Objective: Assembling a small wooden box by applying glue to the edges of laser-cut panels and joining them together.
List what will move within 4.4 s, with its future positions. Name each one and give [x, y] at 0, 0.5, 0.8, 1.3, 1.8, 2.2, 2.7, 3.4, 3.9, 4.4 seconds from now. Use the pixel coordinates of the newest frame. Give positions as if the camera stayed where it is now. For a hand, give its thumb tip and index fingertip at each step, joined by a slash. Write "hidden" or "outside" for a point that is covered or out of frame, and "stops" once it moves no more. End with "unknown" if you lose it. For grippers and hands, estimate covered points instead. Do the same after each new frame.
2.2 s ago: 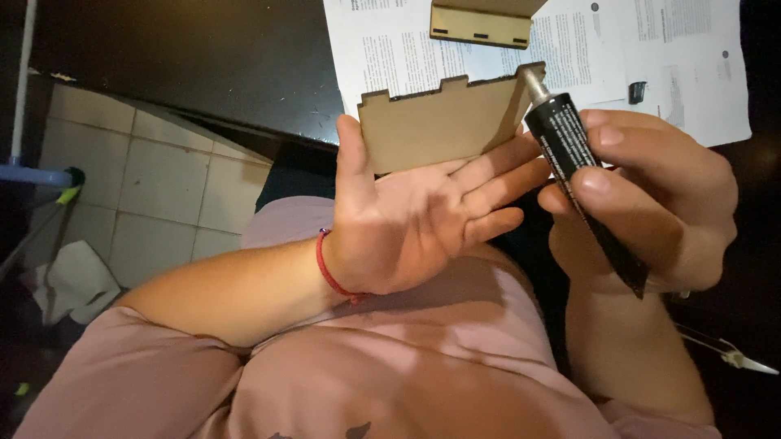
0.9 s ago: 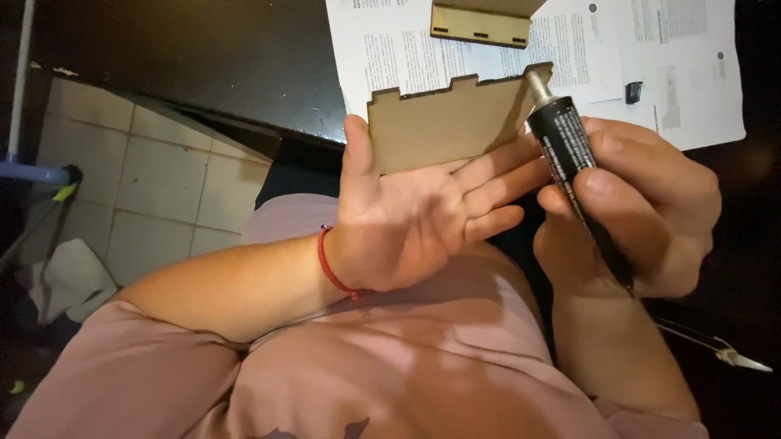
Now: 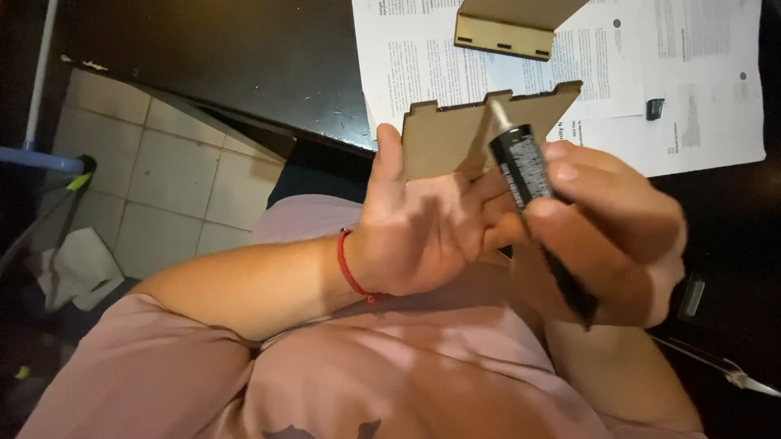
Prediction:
black glue tube: [533, 201] [538, 207] [534, 198] [540, 199] [564, 197] [575, 213] [527, 228] [504, 212] stops
wooden panel with three tabs: [478, 133] [484, 137] [482, 133] [481, 129] [484, 129] [485, 128] [493, 121] [501, 124] stops
left hand: [381, 132]/[530, 147] [391, 129]/[538, 144] [386, 128]/[538, 148] [381, 126]/[537, 133] [387, 123]/[536, 132] [386, 123]/[549, 149] [390, 121]/[563, 164] [408, 131]/[560, 146] [405, 131]/[556, 143] [412, 135]/[559, 143]
right hand: [524, 225]/[545, 209] [524, 233]/[554, 219] [528, 225]/[550, 215] [527, 219]/[554, 213] [548, 198]/[581, 210] [566, 226]/[597, 245] [509, 247]/[551, 254] [480, 230]/[517, 227] [477, 232]/[517, 229] [489, 243]/[516, 236]

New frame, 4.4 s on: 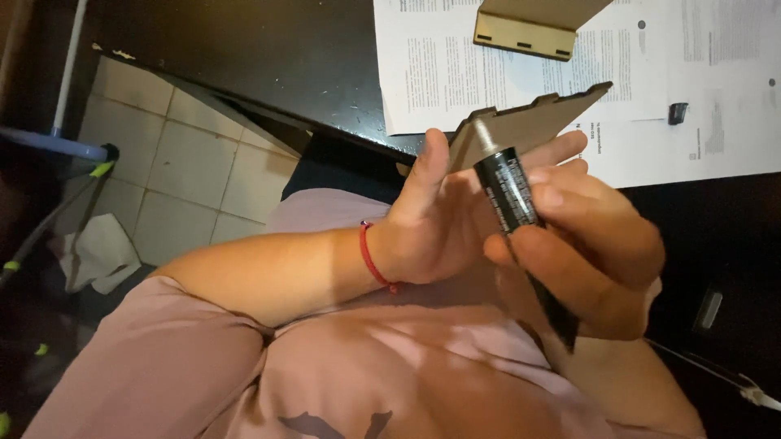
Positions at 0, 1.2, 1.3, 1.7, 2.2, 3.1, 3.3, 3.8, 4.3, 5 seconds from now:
black glue tube: [516, 213] hidden hidden outside outside [755, 103] [749, 106] [719, 109] [703, 148] [762, 145]
wooden panel with three tabs: [520, 127] [514, 149] [517, 161] [520, 108] [500, 40] [506, 24] [491, 32] [468, 39] [469, 36] [534, 47]
small black glue cap: [677, 113] [677, 113] [677, 113] [677, 113] [677, 113] [677, 113] [677, 113] [677, 113] [650, 148] [683, 146]
left hand: [431, 132]/[579, 146] [437, 220]/[535, 73] [453, 261]/[525, 52] [493, 220]/outside [470, 163]/outside [470, 150]/outside [455, 156]/outside [436, 159]/outside [435, 159]/outside [510, 175]/outside
right hand: [504, 243]/[532, 237] [779, 261]/[748, 274] outside outside [727, 181]/outside [688, 100]/[738, 101] [684, 103]/[721, 102] [727, 133]/[698, 105] [714, 167]/[686, 135] [708, 146]/[730, 104]

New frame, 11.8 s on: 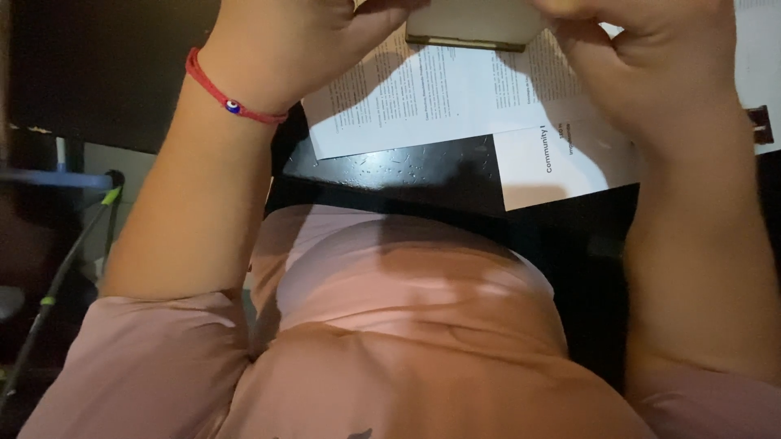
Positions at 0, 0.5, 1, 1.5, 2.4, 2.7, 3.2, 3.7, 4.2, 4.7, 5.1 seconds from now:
wooden panel with three tabs: hidden [475, 18] [482, 11] [484, 12] [482, 18] [484, 2] outside outside outside outside outside
L-shaped slotted wooden assembly: [466, 43] [466, 43] [466, 43] [470, 41] [477, 44] [474, 33] outside outside outside outside outside

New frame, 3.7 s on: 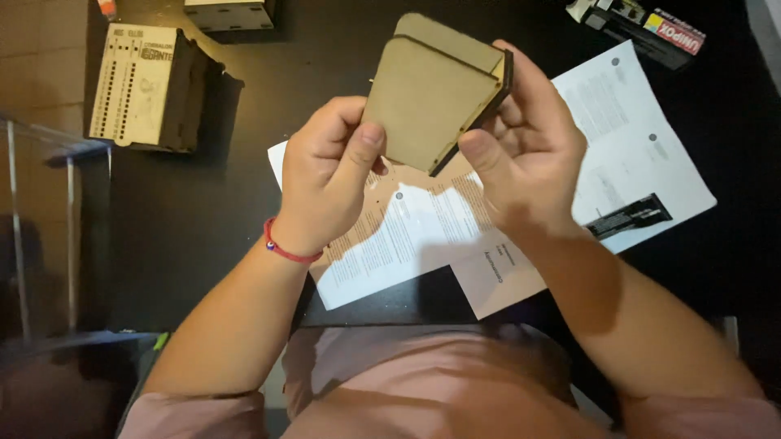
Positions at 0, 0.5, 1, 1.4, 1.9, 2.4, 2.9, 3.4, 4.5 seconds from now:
wooden panel with three tabs: [427, 105] [397, 136] [394, 117] [382, 128] [386, 130] [394, 133] [387, 117] [406, 122] [406, 138]
L-shaped slotted wooden assembly: [482, 110] [443, 134] [432, 137] [421, 123] [441, 130] [455, 135] [450, 121] [465, 118] [447, 136]
left hand: [373, 126]/[385, 131] [391, 161]/[367, 88] [418, 162]/[362, 74] [428, 179]/[352, 78] [438, 186]/[352, 77] [449, 174]/[356, 80] [451, 150]/[349, 73] [472, 170]/[361, 79] [356, 118]/[352, 128]
right hand: [465, 136]/[497, 48] [427, 161]/[465, 106] [430, 142]/[452, 106] [436, 152]/[448, 110] [437, 170]/[457, 114] [436, 172]/[457, 115] [434, 143]/[451, 112] [425, 142]/[464, 106] [423, 140]/[436, 76]

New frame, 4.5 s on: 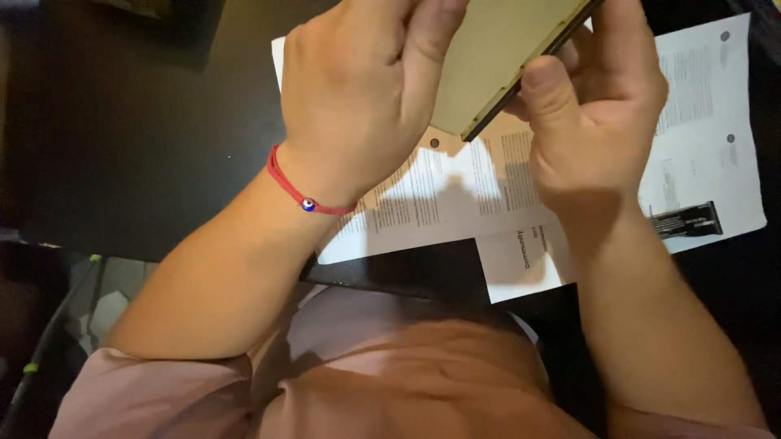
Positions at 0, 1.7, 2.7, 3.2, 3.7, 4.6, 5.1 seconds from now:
wooden panel with three tabs: [500, 55] [598, 3] [553, 31] [548, 32] [510, 87] [539, 71] [551, 87]
L-shaped slotted wooden assembly: [531, 73] [603, 56] [549, 88] [547, 86] [478, 152] [496, 20] [488, 42]
left hand: outside/[421, 21] [528, 156]/outside [524, 43]/outside unknown
right hand: [532, 63]/outside [651, 28]/outside [577, 71]/outside [576, 72]/outside [592, 107]/outside [545, 94]/[545, 89] [557, 91]/[574, 76]

